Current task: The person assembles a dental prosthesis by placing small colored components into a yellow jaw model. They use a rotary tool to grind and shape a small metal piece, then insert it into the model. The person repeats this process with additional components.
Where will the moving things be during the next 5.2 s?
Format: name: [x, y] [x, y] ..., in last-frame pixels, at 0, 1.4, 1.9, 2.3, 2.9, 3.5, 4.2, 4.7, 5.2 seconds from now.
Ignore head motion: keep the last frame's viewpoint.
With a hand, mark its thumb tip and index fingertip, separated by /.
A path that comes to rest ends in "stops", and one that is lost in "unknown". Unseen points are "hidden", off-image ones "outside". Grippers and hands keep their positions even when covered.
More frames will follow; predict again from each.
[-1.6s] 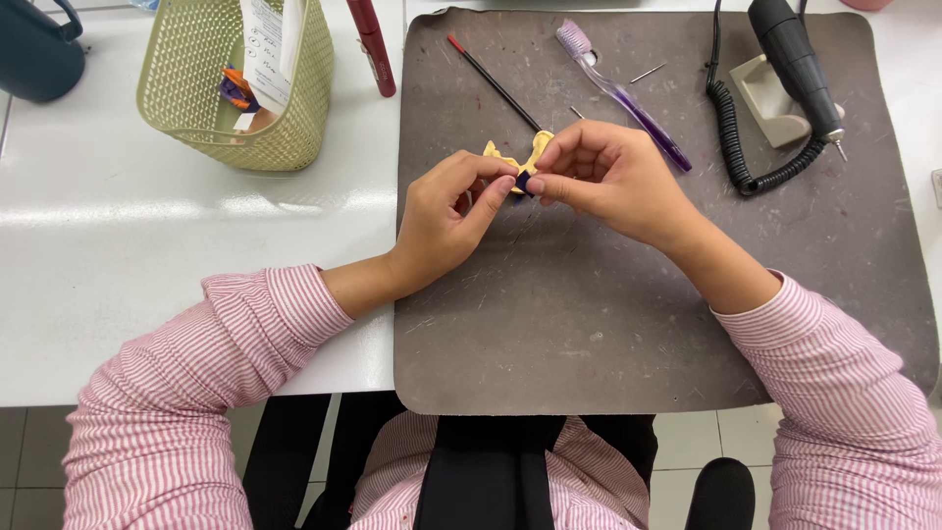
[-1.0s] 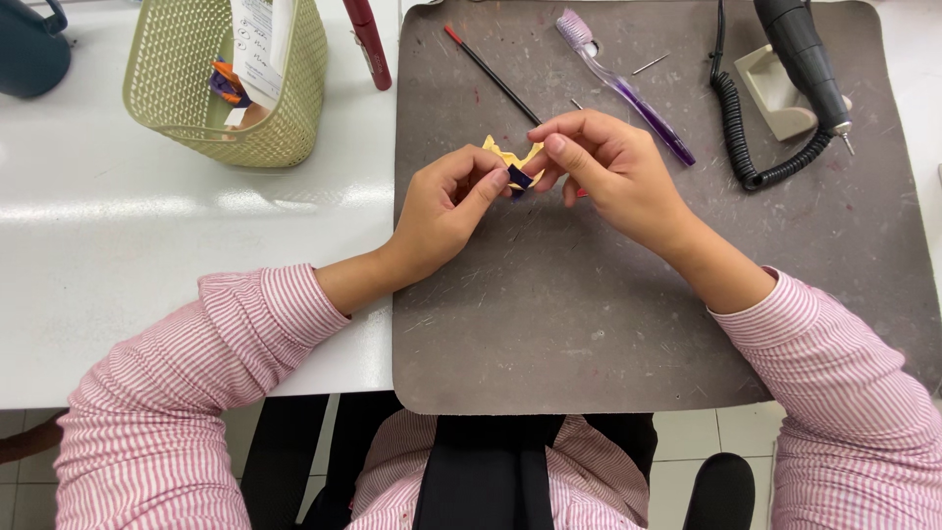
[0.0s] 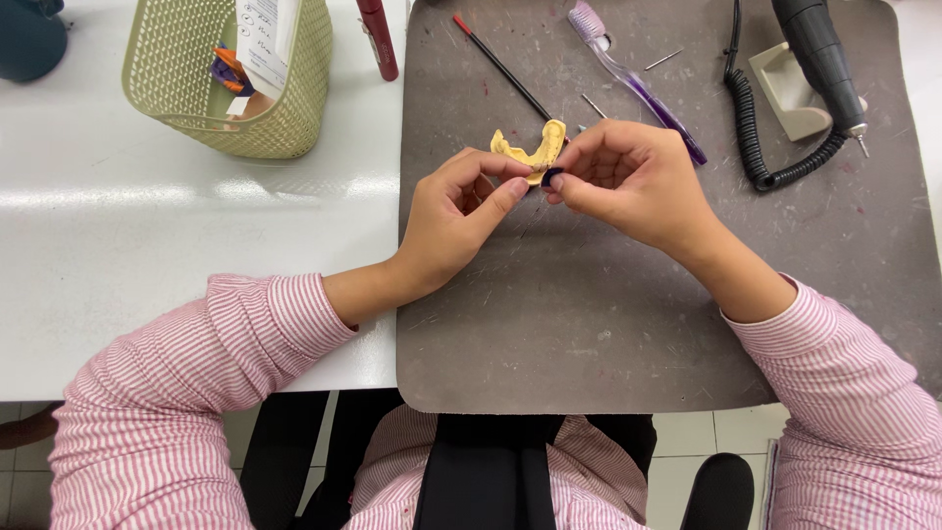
dark blue articulating paper: [551, 178] [543, 151] [538, 148] [536, 149] [535, 148] [539, 151] [536, 154] [546, 167] [538, 146]
small metal dental crown: [536, 175] [533, 153] [529, 151] hidden hidden hidden hidden [534, 154] [529, 152]
left hand: [520, 190]/[526, 178] [527, 163]/[520, 158] [523, 156]/[512, 152] [520, 156]/[510, 153] [522, 153]/[512, 150] [524, 156]/[519, 153] stops
right hand: [559, 184]/[561, 169] [552, 152]/[558, 142] [546, 149]/[553, 140] [548, 149]/[549, 138] [550, 151]/[550, 141] [546, 159]/[548, 138] [543, 161]/[547, 146] [555, 170]/[558, 157] [545, 150]/[549, 139]

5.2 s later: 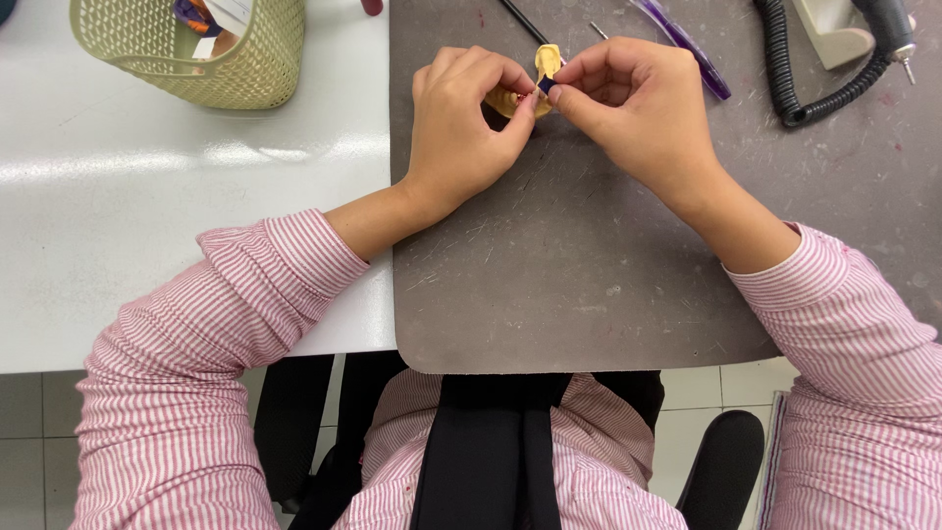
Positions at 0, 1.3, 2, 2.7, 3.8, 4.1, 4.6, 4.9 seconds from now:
right hand: [554, 90]/[559, 77] [553, 100]/[557, 84] [552, 106]/[558, 89] [554, 106]/[558, 91] [554, 111]/[559, 96] [547, 104]/[559, 96] [562, 96]/[567, 92] [553, 87]/[556, 85]

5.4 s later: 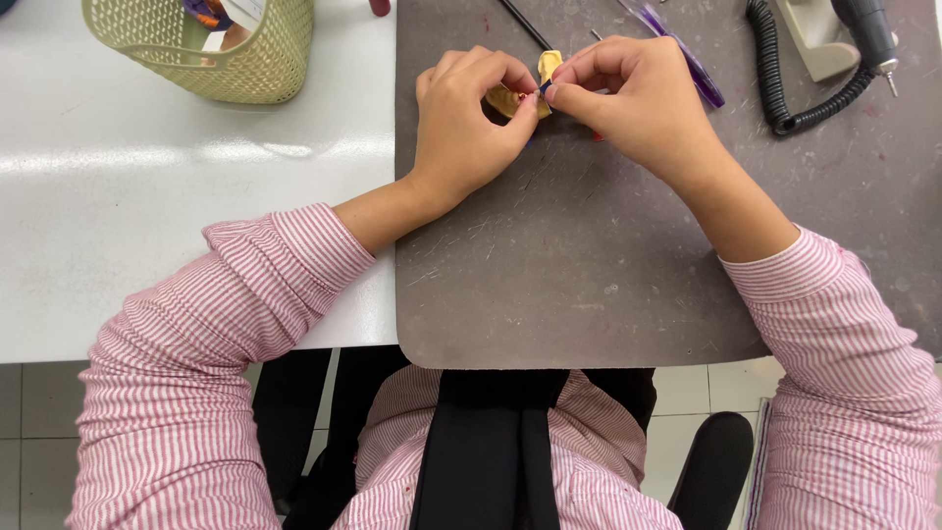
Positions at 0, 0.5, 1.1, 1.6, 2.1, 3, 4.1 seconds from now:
dark blue articulating paper: [545, 88] [544, 90] [569, 77] [578, 88] [547, 95] hidden [547, 92]
small metal dental crown: [537, 93] [529, 90] [519, 86] [523, 90] [531, 95] [535, 92] hidden
left hand: [531, 101]/[525, 97] [530, 101]/[523, 96] [510, 89]/[515, 86] [516, 97]/[509, 94] [523, 103]/[514, 99] stops
right hand: [554, 90]/[560, 89] [555, 92]/[562, 87] [579, 84]/[585, 80] [591, 81]/[583, 72] [552, 78]/[555, 65] [543, 78]/[549, 69] [552, 123]/[563, 110]

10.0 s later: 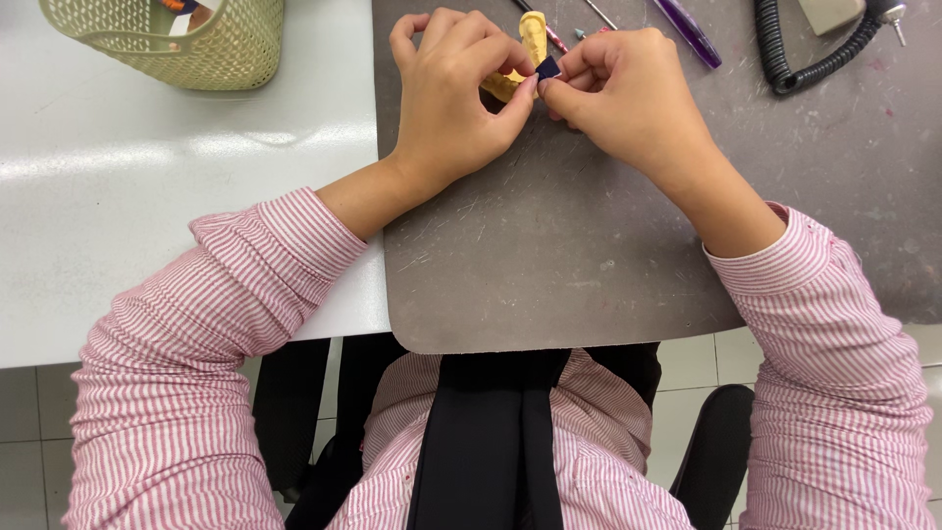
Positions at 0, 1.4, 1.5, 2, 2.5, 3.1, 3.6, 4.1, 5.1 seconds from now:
yellow dental jaw model: [523, 72] [525, 63] [527, 64] [523, 59] [528, 92] [520, 91] [507, 64] [521, 12] [521, 12]
dark blue articulating paper: [548, 68] [549, 66] [549, 73] outside stops
small metal dental crown: hidden hidden hidden [532, 62] [529, 92] [522, 90] [500, 42] [555, 159] [554, 175]
black rotary tool with coiled cord: [886, 6] [886, 6] [886, 6] [886, 6] [886, 6] [886, 6] [886, 6] outside outside
left hand: [529, 80]/[519, 77] [530, 76]/[516, 77] [530, 72]/[517, 76] [520, 70]/[514, 68] [513, 95]/[510, 89] [508, 100]/[508, 92] [494, 57]/[497, 45] [542, 168]/[541, 159] [541, 186]/[545, 178]
right hand: [549, 86]/[556, 84] [549, 87]/[555, 79] [549, 92]/[559, 84] [612, 2]/outside [559, 94]/[545, 65] [547, 108]/[544, 81] [549, 79]/[546, 48] unknown

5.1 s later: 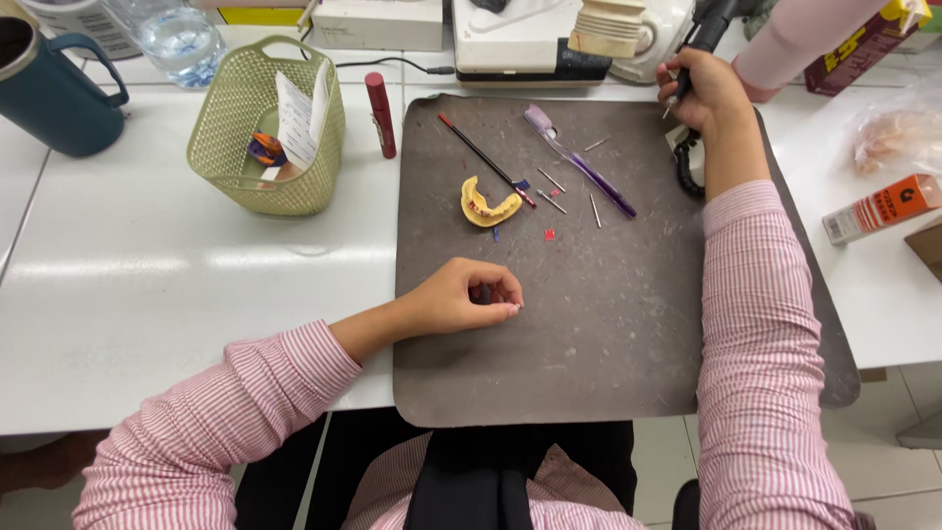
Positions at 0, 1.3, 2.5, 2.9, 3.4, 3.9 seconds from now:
small metal dental crown: [520, 308] [562, 331] stops
black rotary tool with coiled cord: [704, 40] [642, 414] [622, 415] [621, 417] [619, 422] [618, 424]
left hand: [511, 314]/[513, 309] [547, 340]/[554, 331] [549, 329]/[556, 330] stops
right hand: [674, 62]/[680, 61] [581, 359]/[608, 345] [556, 347]/[585, 339] stops

